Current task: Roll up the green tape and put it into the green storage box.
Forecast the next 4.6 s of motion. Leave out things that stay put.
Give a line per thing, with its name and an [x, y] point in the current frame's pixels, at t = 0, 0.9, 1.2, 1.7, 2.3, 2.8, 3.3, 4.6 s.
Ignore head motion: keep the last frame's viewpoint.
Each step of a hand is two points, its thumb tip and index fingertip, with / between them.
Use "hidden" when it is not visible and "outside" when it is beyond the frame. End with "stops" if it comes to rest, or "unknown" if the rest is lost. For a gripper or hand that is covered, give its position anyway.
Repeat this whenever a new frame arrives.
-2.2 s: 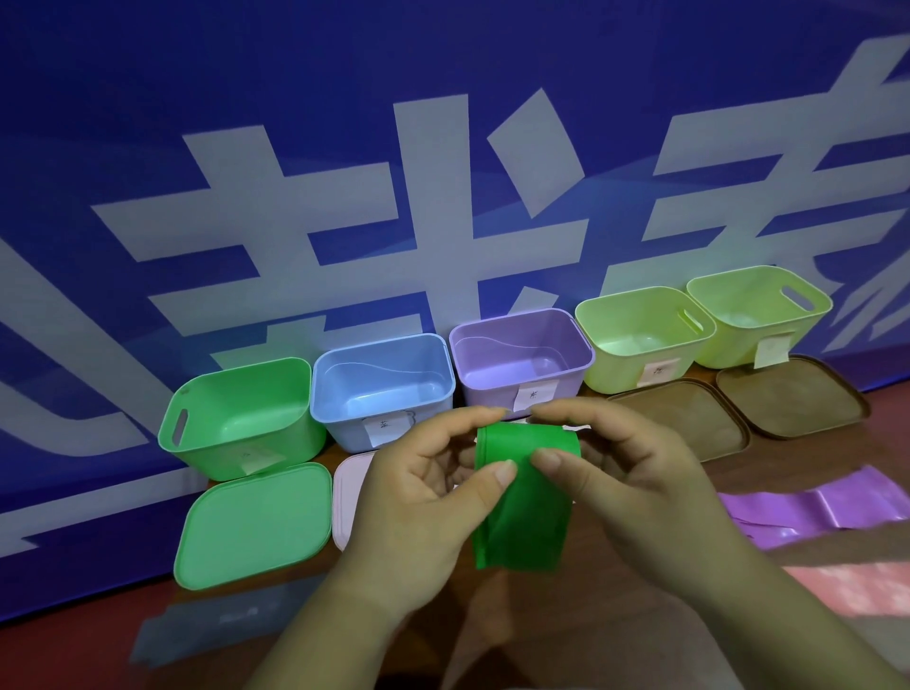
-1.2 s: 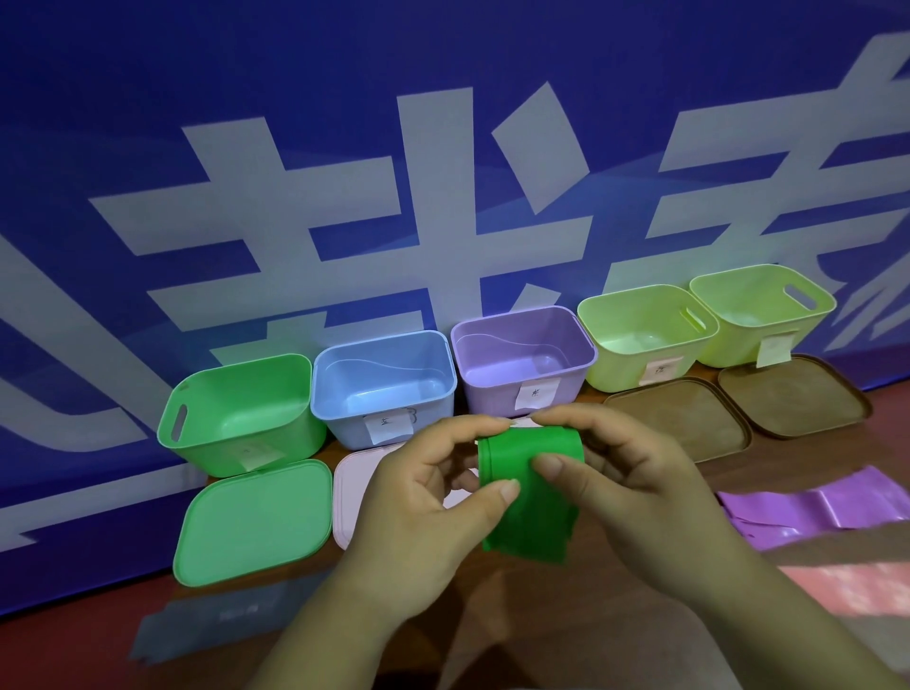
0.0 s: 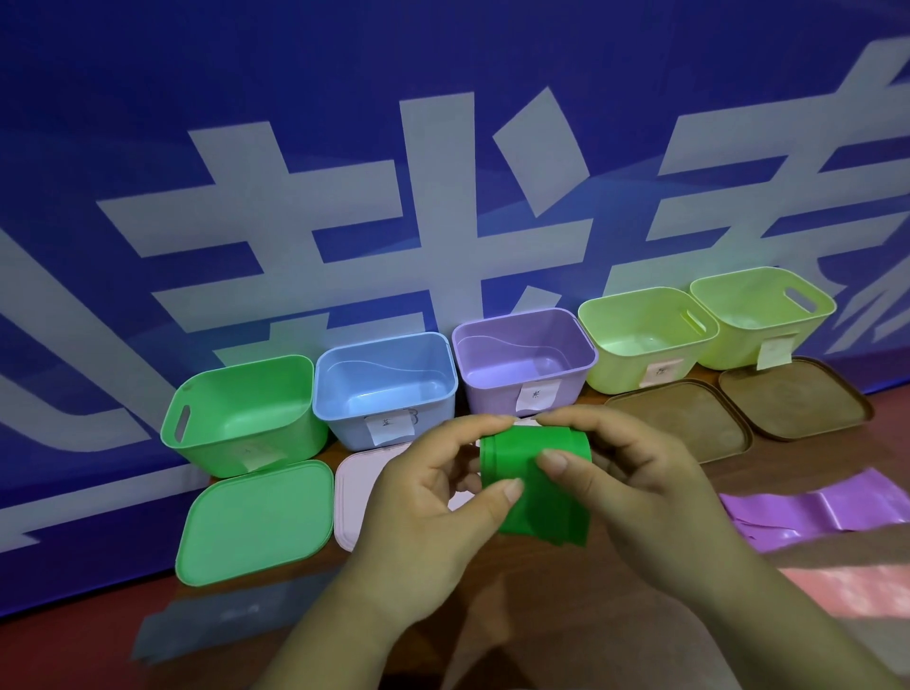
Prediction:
green tape: [533, 481] [542, 478] [544, 479] [553, 482] [610, 531] [685, 551] [813, 538] [235, 395]
left hand: [518, 486]/[511, 422] [528, 496]/[516, 414] [530, 492]/[519, 431] [534, 486]/[536, 430] [592, 538]/[589, 496] [682, 553]/[666, 495] [822, 551]/[800, 496] [239, 394]/[245, 377]
right hand: [542, 464]/[539, 430] [562, 470]/[549, 424] [555, 465]/[551, 433] [575, 480]/[565, 441] [638, 515]/[615, 477] [705, 540]/[691, 511] [846, 518]/[822, 499] [282, 420]/[307, 392]

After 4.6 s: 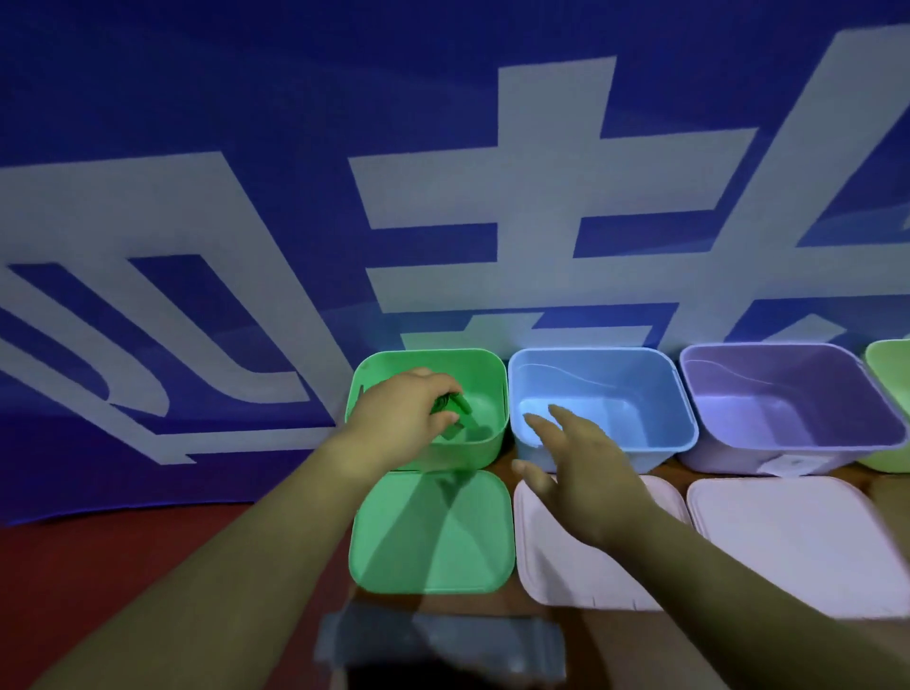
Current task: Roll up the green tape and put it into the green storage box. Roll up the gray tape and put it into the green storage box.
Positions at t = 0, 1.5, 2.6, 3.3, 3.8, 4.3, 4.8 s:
green tape: [451, 411] [480, 430] stops
left hand: [456, 412]/[460, 388] [479, 429]/[485, 414] [459, 604]/[446, 550] outside/[451, 632] outside/[451, 633] [447, 666]/[430, 594] [447, 646]/[443, 651]
right hand: [518, 463]/[532, 421] [505, 456]/[510, 408] [553, 638]/[548, 587] [530, 665]/[523, 650] [536, 663]/[537, 622] [507, 647]/[486, 594] [538, 656]/[553, 617]

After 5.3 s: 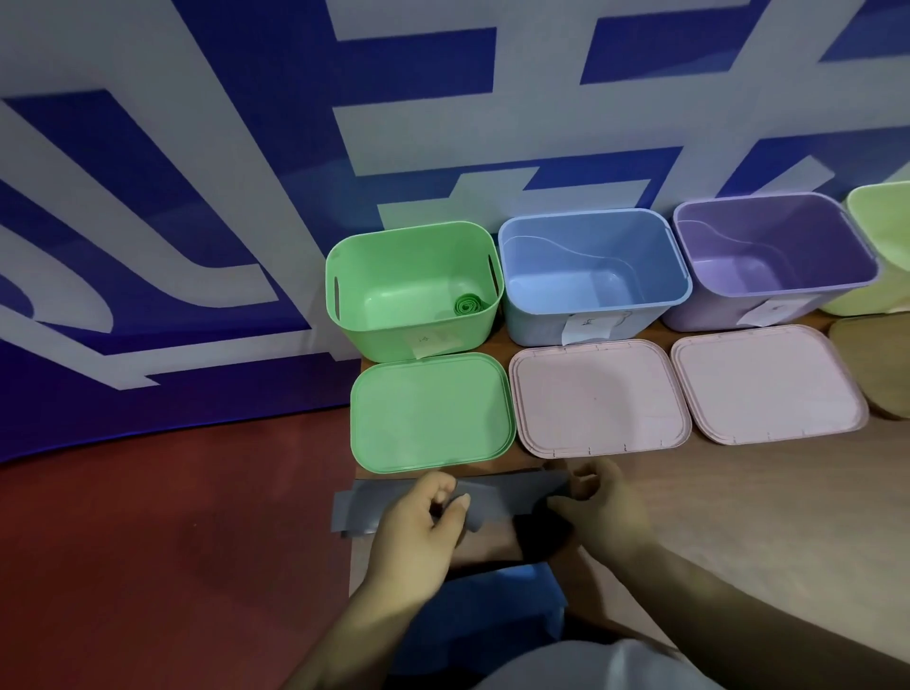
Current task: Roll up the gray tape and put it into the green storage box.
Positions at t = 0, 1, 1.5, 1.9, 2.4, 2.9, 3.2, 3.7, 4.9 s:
gray tape: [449, 508] [644, 497] outside outside outside outside [760, 577] [452, 510] [588, 514]
gray tape: [519, 494] [857, 530] outside outside hidden hidden hidden hidden hidden
gray tape: hidden [583, 576] [583, 576] [583, 576] [583, 576] [583, 576] [583, 576] [583, 576] [759, 530]
left hand: [463, 498]/[462, 501] [718, 516]/[739, 508] outside outside outside outside [851, 587]/[905, 551] [435, 499]/[433, 488] [603, 505]/[648, 501]
right hand: [553, 503]/[573, 483] [769, 412]/[750, 411] outside outside outside outside outside [571, 495]/[572, 481] [730, 455]/[736, 461]

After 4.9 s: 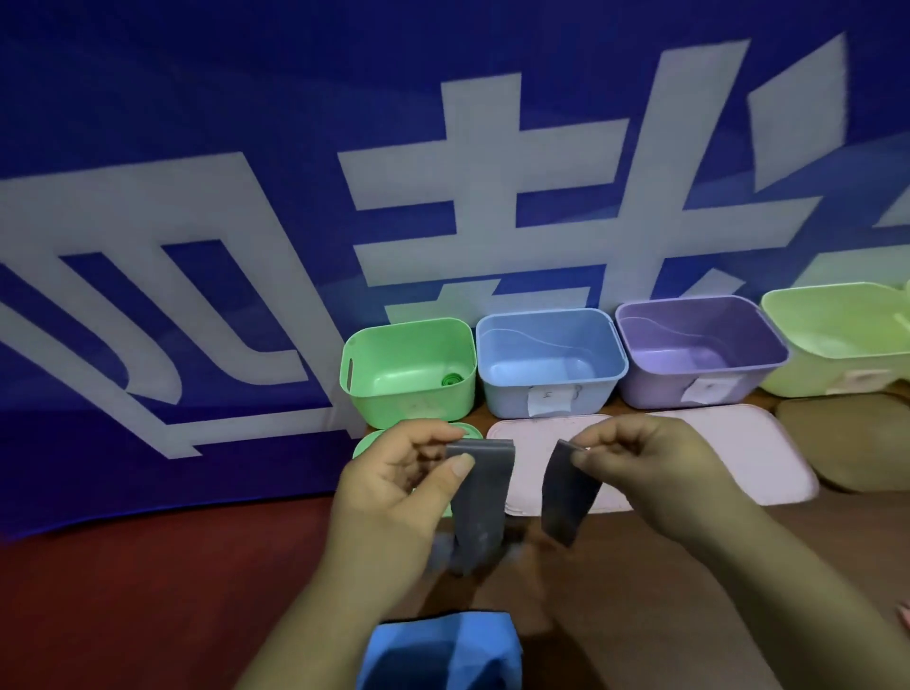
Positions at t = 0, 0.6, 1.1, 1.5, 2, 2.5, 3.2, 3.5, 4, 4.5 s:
gray tape: [482, 501] [840, 545] outside [891, 540] [607, 546] [366, 533] [380, 507] [457, 505] [741, 556] outside
gray tape: [569, 491] [872, 459] outside hidden hidden hidden hidden hidden hidden hidden
gray tape: [444, 552] [444, 552] [444, 552] [444, 552] [444, 552] [444, 552] [450, 515] [528, 489] [769, 456] outside
left hand: [463, 466]/[468, 446] [802, 496]/[833, 452] outside [864, 497]/[871, 460] [574, 508]/[589, 485] [355, 513]/[351, 503] [376, 483]/[372, 467] [446, 486]/[444, 469] [729, 511]/[739, 466] outside
right hand: [578, 458]/[576, 459] [825, 446]/[816, 429] outside [884, 472]/[891, 453] [629, 502]/[628, 496] [512, 537]/[513, 531] [494, 510]/[498, 499] [542, 463]/[540, 453] [764, 455]/[764, 437] outside

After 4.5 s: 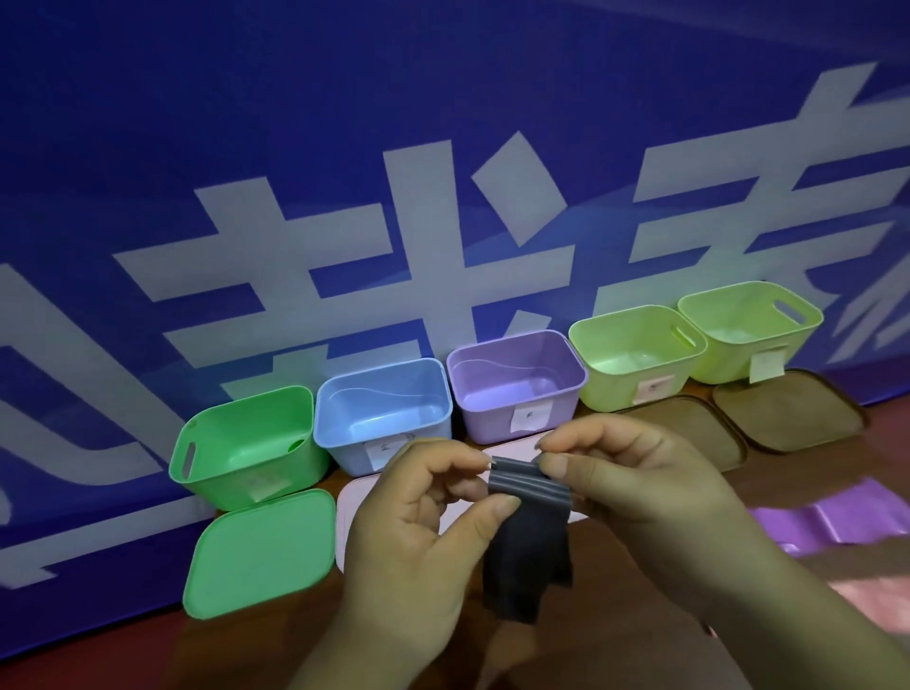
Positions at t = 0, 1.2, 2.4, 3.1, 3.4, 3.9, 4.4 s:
gray tape: [526, 541] [642, 518] [645, 488] [647, 496] [655, 466] [659, 476] [626, 456]
left hand: [516, 512]/[495, 464] [614, 465]/[600, 431] [619, 443]/[629, 397] [627, 441]/[621, 391] [627, 433]/[617, 395] [619, 420]/[604, 392] [607, 411]/[594, 392]
right hand: [564, 482]/[536, 450] [675, 462]/[638, 417] [652, 442]/[650, 389] [665, 417]/[637, 401] [654, 402]/[639, 399] [665, 424]/[639, 394] [645, 414]/[620, 382]

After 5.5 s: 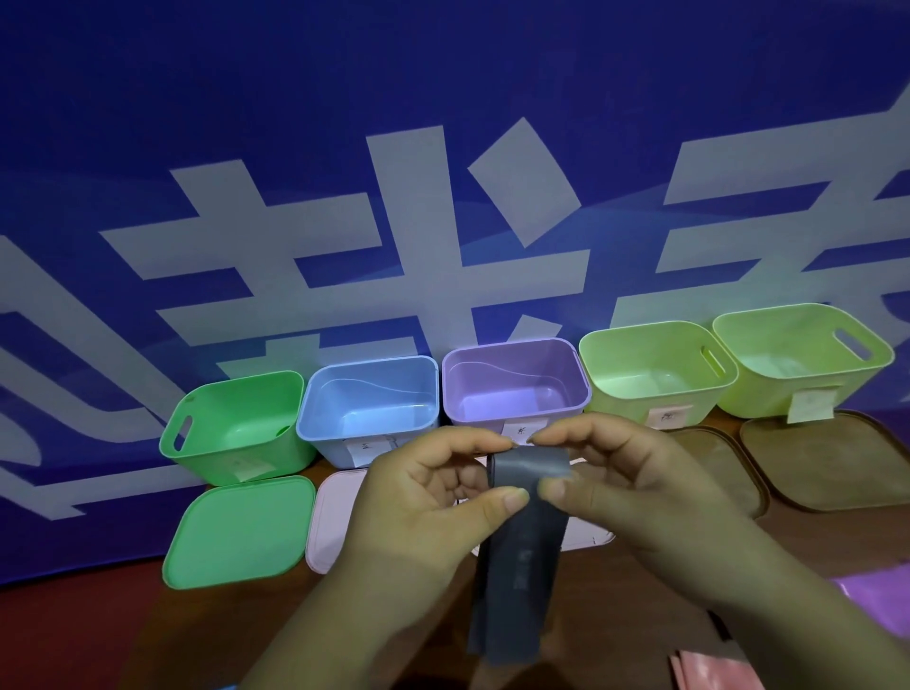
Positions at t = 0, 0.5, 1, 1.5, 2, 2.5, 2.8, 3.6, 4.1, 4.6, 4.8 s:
gray tape: [520, 551] [517, 521] [514, 517] [519, 551] [520, 568] [524, 576] [532, 607] [544, 650] [545, 647] [567, 650] [574, 662]
left hand: [526, 500]/[511, 442] [522, 495]/[504, 432] [498, 505]/[495, 442] [508, 524]/[496, 445] [524, 539]/[505, 447] [520, 538]/[507, 452] [517, 547]/[506, 467] [526, 597]/[520, 505] [528, 584]/[520, 482] [549, 612]/[534, 481] [550, 613]/[543, 502]
right hand: [544, 495]/[535, 449] [546, 483]/[533, 430] [530, 517]/[517, 441] [532, 524]/[522, 436] [553, 539]/[537, 448] [561, 549]/[538, 461] [545, 579]/[536, 469] [569, 588]/[549, 497] [560, 624]/[562, 510] [592, 627]/[581, 518] [625, 647]/[586, 506]

